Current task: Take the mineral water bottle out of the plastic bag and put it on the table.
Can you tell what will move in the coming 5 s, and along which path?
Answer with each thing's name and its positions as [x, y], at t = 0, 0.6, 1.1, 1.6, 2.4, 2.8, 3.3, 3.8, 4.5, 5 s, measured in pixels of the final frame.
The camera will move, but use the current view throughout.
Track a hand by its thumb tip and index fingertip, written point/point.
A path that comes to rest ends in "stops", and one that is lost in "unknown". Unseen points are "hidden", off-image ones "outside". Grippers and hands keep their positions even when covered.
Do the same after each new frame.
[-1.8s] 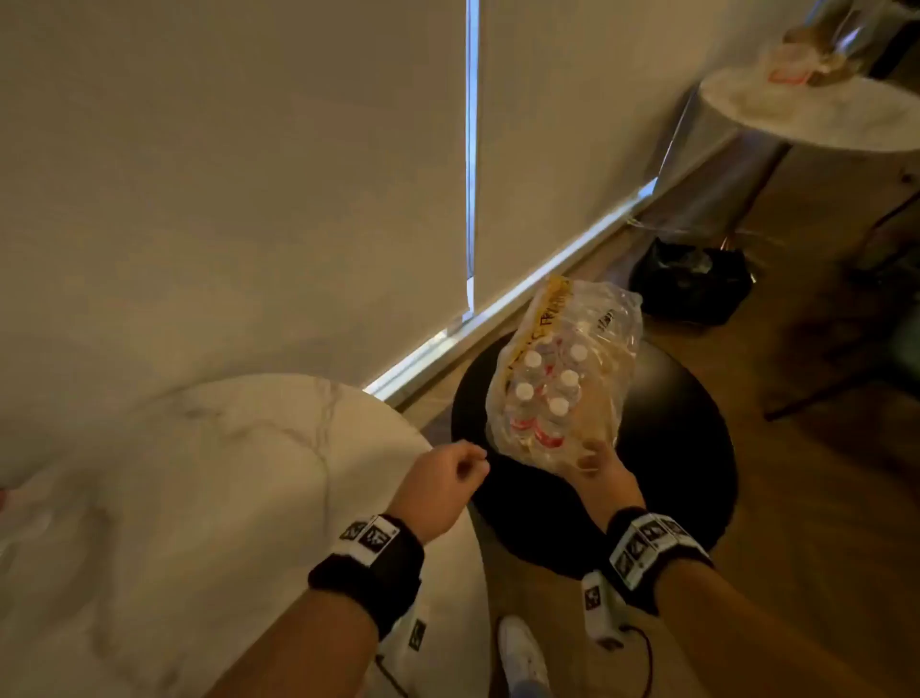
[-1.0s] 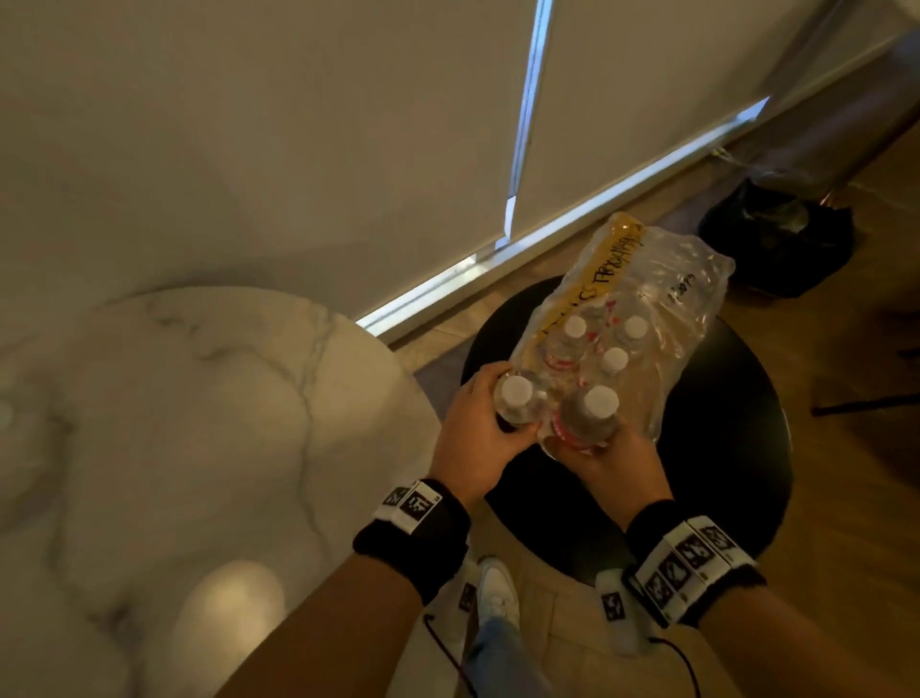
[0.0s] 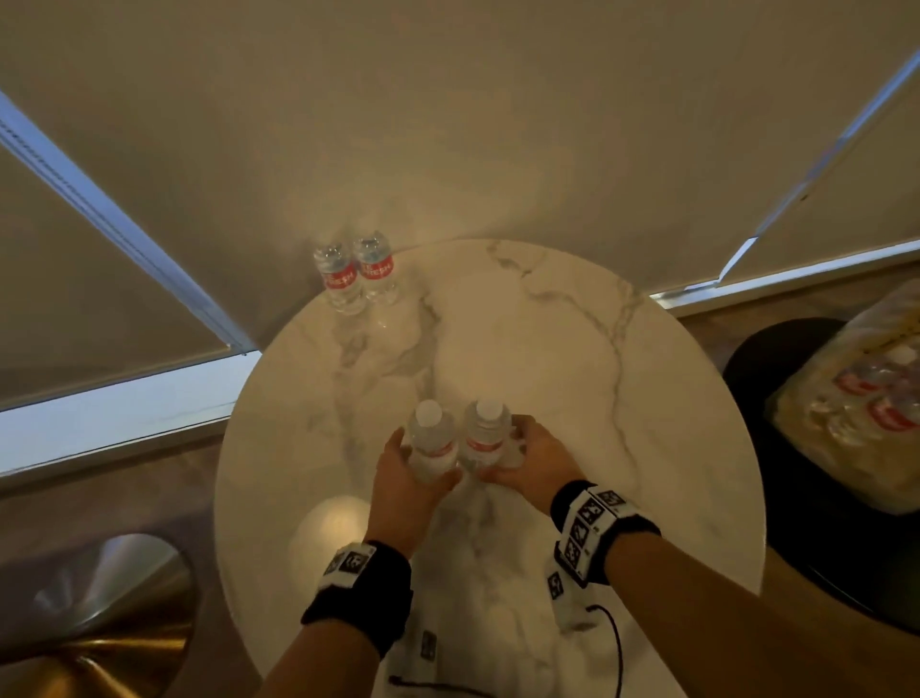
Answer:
small water bottle with red label: [867, 379] [867, 379] [884, 371] [810, 413] [426, 503] [438, 502] stops
small water bottle with red label: [891, 413] [891, 413] [903, 411] [868, 440] [485, 501] stops
small water bottle with red label: [868, 364] [868, 364] [868, 364] [868, 364] [868, 364] [868, 364] [855, 373] [867, 381] [493, 593] [435, 570]
small water bottle with red label: [896, 391] [896, 391] [896, 391] [896, 391] [896, 391] [896, 391] [890, 397] outside [561, 586] [491, 569]
left hand: [465, 475]/[420, 436] [838, 441]/[830, 442] [909, 397]/[894, 359] [847, 444]/[813, 395] [464, 536]/[421, 492] [675, 556]/[672, 559] outside/[892, 349] outside/[919, 345] [537, 634]/[503, 575] [466, 629]/[431, 589]
right hand: [472, 472]/[505, 426] [895, 438]/[890, 450] [870, 411]/[879, 418] [831, 462]/[840, 434] [479, 545]/[504, 492] [821, 477]/[817, 476] [897, 378]/[911, 374] outside [549, 641]/[552, 585] [510, 624]/[522, 561]

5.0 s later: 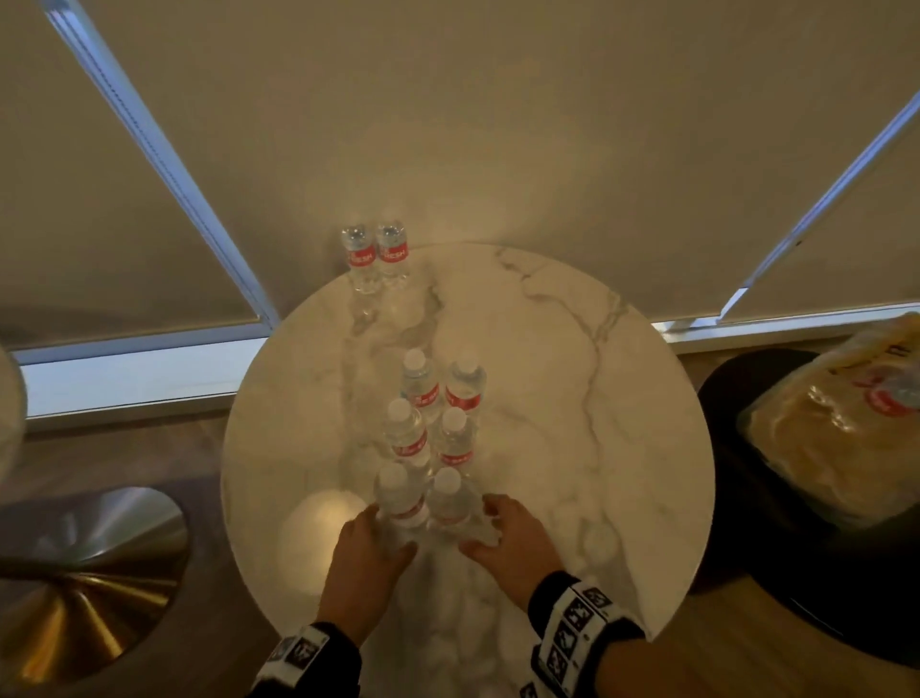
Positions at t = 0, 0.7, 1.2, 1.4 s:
small water bottle with red label: [860, 382] [860, 382] [863, 398] [864, 405]
small water bottle with red label: [891, 396] [891, 396] [890, 416] [883, 440]
left hand: [421, 547]/[397, 514] [839, 443]/[841, 443] [899, 391]/[893, 389] [883, 411]/[875, 404]
right hand: [457, 542]/[479, 500] [891, 403]/[887, 413] [876, 415]/[883, 409] [876, 453]/[873, 423]

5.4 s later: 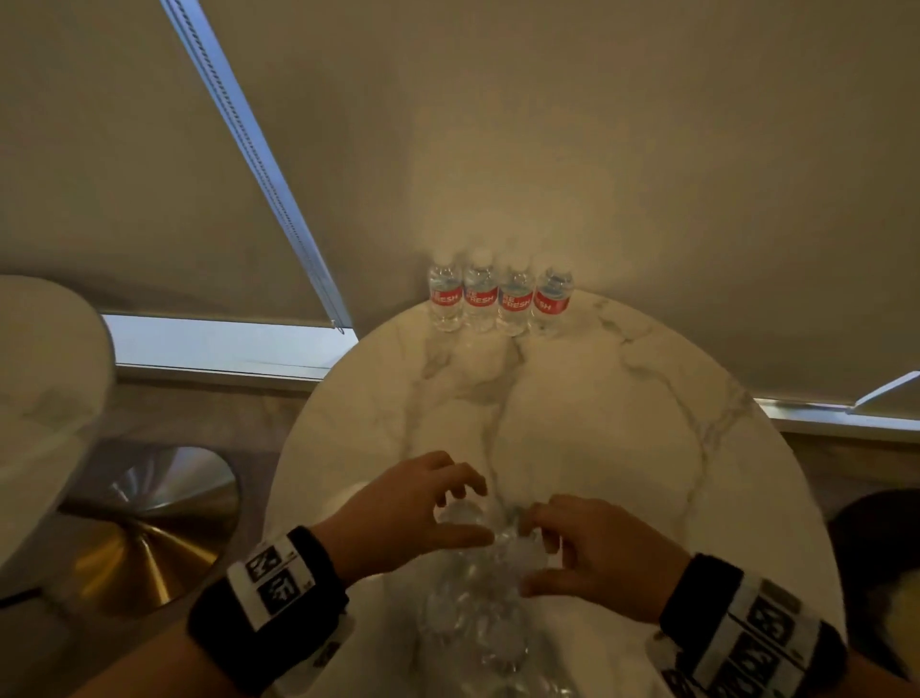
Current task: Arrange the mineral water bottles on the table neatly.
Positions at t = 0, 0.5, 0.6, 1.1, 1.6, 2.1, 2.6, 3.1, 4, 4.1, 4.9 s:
small water bottle with red label: [461, 528] [453, 410] [451, 371] [448, 320] [441, 313] stops
small water bottle with red label: [519, 556] [515, 415] [507, 372] [482, 318] [477, 311] stops
small water bottle with red label: [446, 612] [446, 612] [446, 612] [446, 612] [446, 612] [440, 615] [508, 399] [519, 329] stops
small water bottle with red label: [502, 635] [502, 635] [502, 635] [502, 635] [502, 635] [498, 619] [562, 396] [552, 328] stops
small water bottle with red label: outside outside outside outside outside outside outside outside outside outside [598, 434]
small water bottle with red label: outside outside outside outside outside outside outside outside outside outside [643, 510]
left hand: [495, 542]/[491, 498] [464, 394]/[460, 374] [460, 349]/[454, 334] [457, 297]/[448, 287] [437, 384]/[431, 369] [464, 668]/[463, 606] [524, 390]/[520, 370] [529, 305]/[522, 297] [528, 692]/[527, 675] outside [612, 435]/[604, 410]
right hand: [519, 588]/[518, 540] [508, 395]/[528, 387] [499, 350]/[519, 346] [472, 297]/[485, 287] [502, 416]/[510, 393] [491, 663]/[486, 612] [563, 380]/[566, 363] [553, 306]/[554, 288] outside/[591, 684] outside [650, 505]/[649, 479]

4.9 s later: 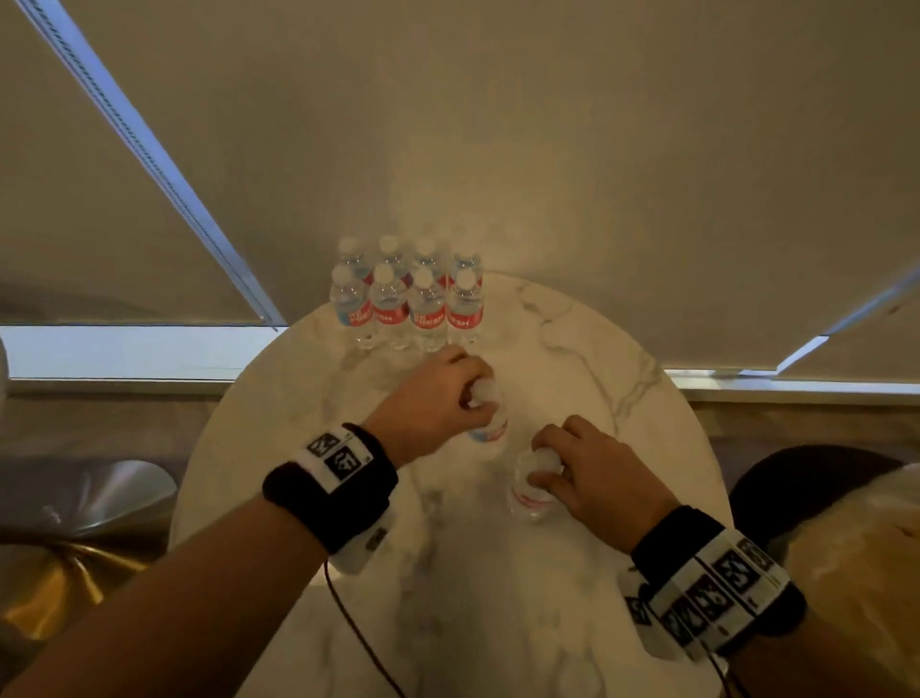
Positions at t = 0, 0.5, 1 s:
small water bottle with red label: [487, 412] [505, 279] [500, 273]
small water bottle with red label: [536, 482] [543, 383] [537, 369]
left hand: [495, 411]/[490, 387] [511, 266]/[505, 259] [504, 253]/[498, 227]
right hand: [530, 476]/[534, 451] [541, 371]/[543, 358] [532, 350]/[538, 335]

